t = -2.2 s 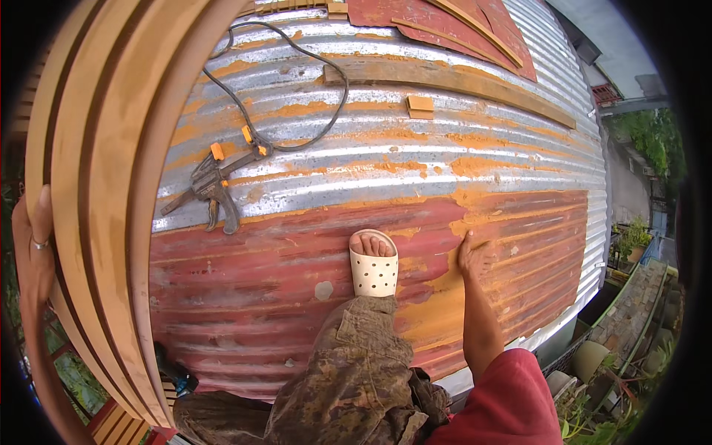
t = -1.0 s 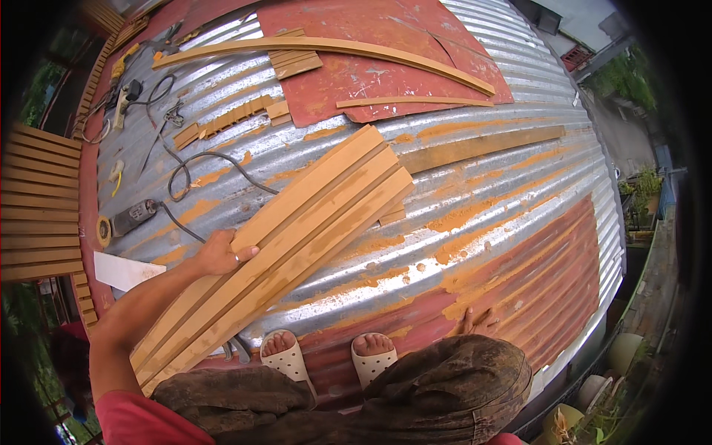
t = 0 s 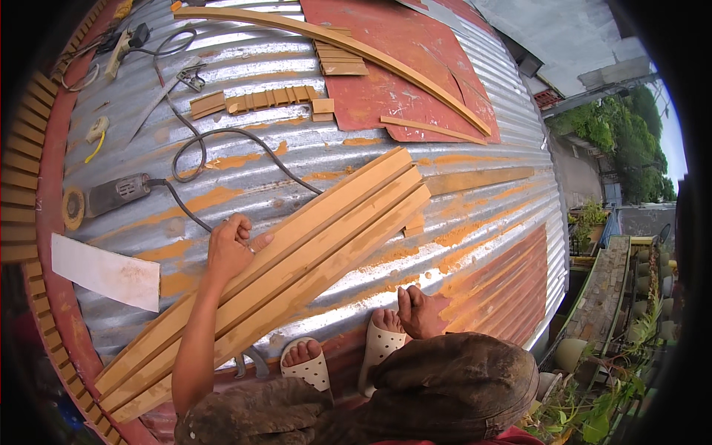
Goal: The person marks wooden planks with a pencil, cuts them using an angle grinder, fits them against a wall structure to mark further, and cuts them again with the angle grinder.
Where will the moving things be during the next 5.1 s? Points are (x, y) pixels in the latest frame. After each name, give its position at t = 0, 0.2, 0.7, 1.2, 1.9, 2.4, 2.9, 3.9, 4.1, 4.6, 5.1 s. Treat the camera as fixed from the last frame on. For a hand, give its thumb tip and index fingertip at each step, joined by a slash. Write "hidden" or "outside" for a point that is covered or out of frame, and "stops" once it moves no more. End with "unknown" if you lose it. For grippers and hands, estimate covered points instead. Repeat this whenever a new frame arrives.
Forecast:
corded angle grinder: (110, 196) (110, 196) (101, 201) (89, 206) (340, 292) (173, 197) (142, 213) (145, 214) (154, 211) stops
small wooden offcut block: (414, 226) (414, 226) (414, 226) (414, 226) (414, 226) (414, 226) (438, 224) (400, 159) (400, 162) (397, 160) (393, 164)
left hand: (276, 243)/(249, 235) (191, 216)/(182, 231) (114, 173)/(120, 191) (96, 214)/(100, 205) (337, 329)/(316, 300) (182, 233)/(160, 214) (151, 223)/(141, 226) (157, 235)/(129, 222) (261, 209)/(241, 175) (397, 170)/(382, 153) (388, 180)/(380, 158)
right hand: (399, 292)/(407, 303) (377, 302)/(396, 313) (378, 299)/(387, 309) (380, 305)/(386, 304) (333, 305)/(323, 293) (414, 230)/(433, 219) (418, 227)/(441, 214) (380, 177)/(408, 160) (380, 180)/(409, 165) (382, 183)/(410, 166) (385, 185)/(411, 169)

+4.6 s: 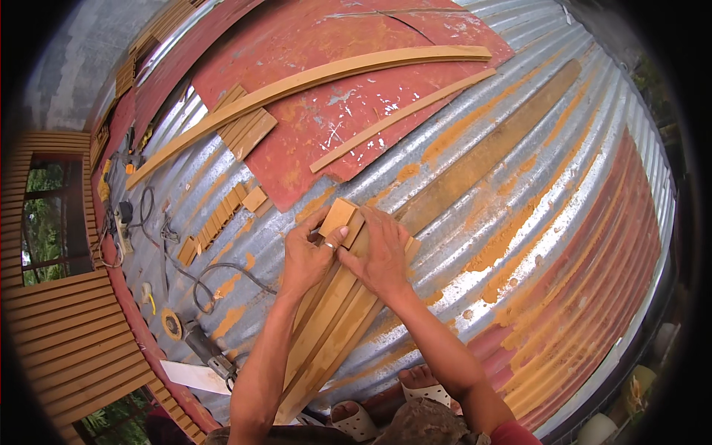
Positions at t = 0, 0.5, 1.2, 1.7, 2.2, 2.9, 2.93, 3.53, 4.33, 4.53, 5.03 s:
small wooden offcut block: (338, 219) (339, 225) (345, 224) (359, 211) (355, 211) (357, 205) (357, 205) (359, 201) stops
red pencil: hidden hidden hidden hidden hidden (343, 246) (343, 246) (330, 244) stops
left hand: (346, 230)/(332, 208) (350, 240)/(332, 216) (352, 238)/(333, 217) (364, 228)/(335, 206) (368, 224)/(326, 202) (360, 226)/(322, 202) (360, 225)/(323, 201) (355, 222)/(327, 202) (351, 220)/(325, 202) (353, 219)/(327, 203) (355, 224)/(326, 205)
right hand: (342, 250)/(365, 208) (346, 251)/(369, 211) (350, 251)/(371, 209) outside/(603, 362) unknown

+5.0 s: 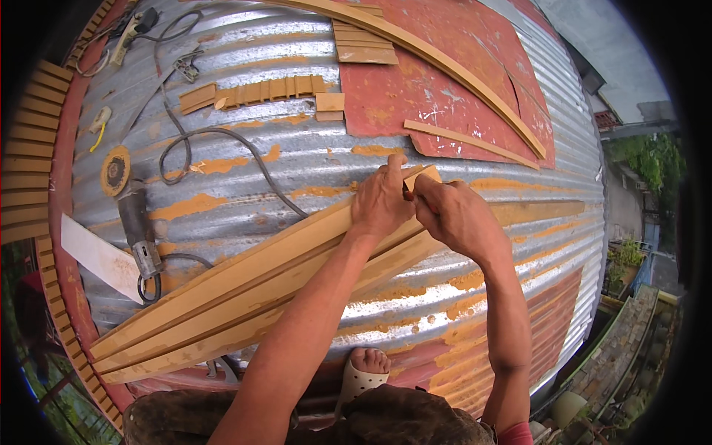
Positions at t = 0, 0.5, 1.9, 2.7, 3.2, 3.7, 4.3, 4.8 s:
corded angle grinder: (133, 216) (133, 216) (133, 216) (133, 216) (147, 200) (131, 210) (211, 260) (520, 304)
small wooden offcut block: (421, 177) (418, 178) (383, 142) (225, 62) stops
red pencil: (409, 196) (410, 198) (468, 282) (620, 402) hidden hidden hidden hidden
left hand: (408, 193)/(399, 160) (414, 189)/(398, 162) (383, 149)/(360, 129) (157, 235)/(133, 207) (148, 191)/(126, 195) (144, 195)/(142, 191) unknown
right hand: (421, 202)/(426, 195) (420, 200)/(423, 193) (462, 290)/(459, 283) (570, 423)/(584, 385) unknown

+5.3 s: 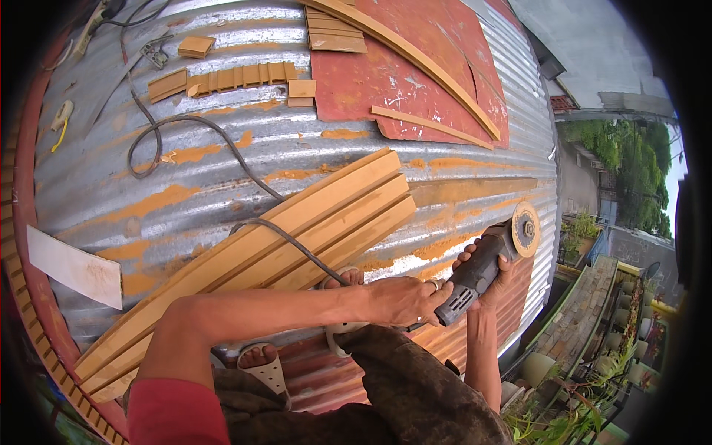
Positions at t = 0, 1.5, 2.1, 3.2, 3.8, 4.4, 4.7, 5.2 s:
wide fluted wooden plank: (261, 256) (261, 256) (251, 271) stops
corded angle grinder: (481, 267) (487, 253) (446, 200) (439, 192) stops
left hand: (432, 325)/(443, 285) (259, 162)/(243, 135) (335, 209)/(299, 182) stops
right hand: (503, 257)/(480, 240) (486, 255)/(482, 246) (432, 207)/(443, 189) (426, 198)/(436, 178) (424, 198)/(435, 177) stops

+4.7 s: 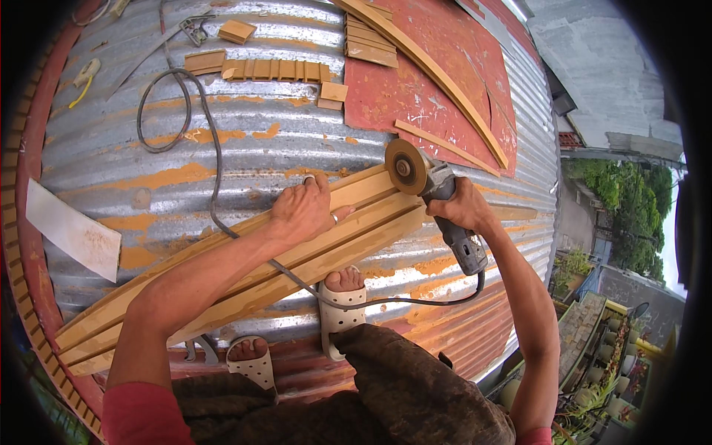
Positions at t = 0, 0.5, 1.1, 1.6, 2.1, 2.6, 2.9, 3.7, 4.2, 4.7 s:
corded angle grinder: (444, 207) (444, 208) (442, 204) (440, 202) (436, 197) (436, 193) (440, 197) (445, 209) stops
right hand: (432, 207)/(443, 197) (431, 211)/(444, 198) (428, 204)/(444, 191) (427, 203)/(439, 188) (422, 196)/(435, 185) (422, 194)/(438, 182) (427, 199)/(439, 186) (433, 211)/(444, 197) stops

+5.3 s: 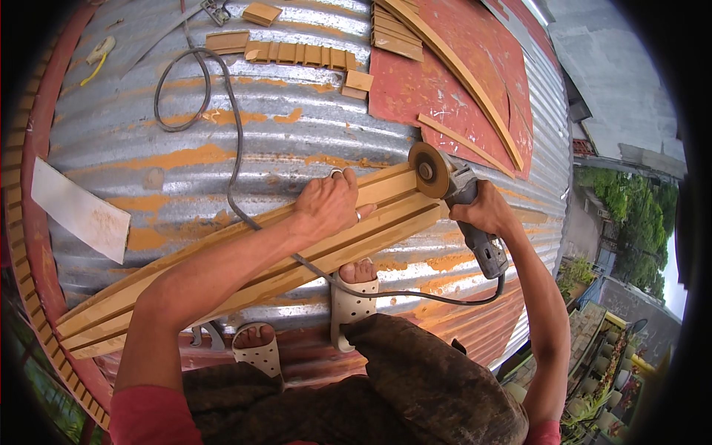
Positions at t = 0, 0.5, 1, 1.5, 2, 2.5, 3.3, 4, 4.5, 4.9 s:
wide fluted wooden plank: (265, 263) (267, 262) (267, 262) (267, 261) (267, 262) (269, 262) (268, 261) (268, 261) (272, 245) (297, 215)
corded angle grinder: (465, 209) (465, 211) (467, 213) (467, 214) (466, 214) (466, 216) (470, 213) (470, 214) (513, 202) (542, 234)
left hand: (370, 210)/(339, 185) (369, 209)/(341, 182) (369, 210)/(340, 183) (369, 210)/(340, 183) (370, 210)/(339, 185) (369, 209)/(338, 185) (369, 209)/(339, 184) (369, 209)/(338, 184) (367, 205)/(339, 175) (349, 198)/(344, 181)
right hand: (455, 211)/(464, 196) (456, 216)/(468, 199) (457, 217)/(469, 202) (458, 215)/(467, 204) (457, 218)/(465, 206) (456, 218)/(466, 209) (459, 218)/(469, 205) (457, 216)/(464, 207) (506, 205)/(508, 194) (540, 236)/(543, 222)

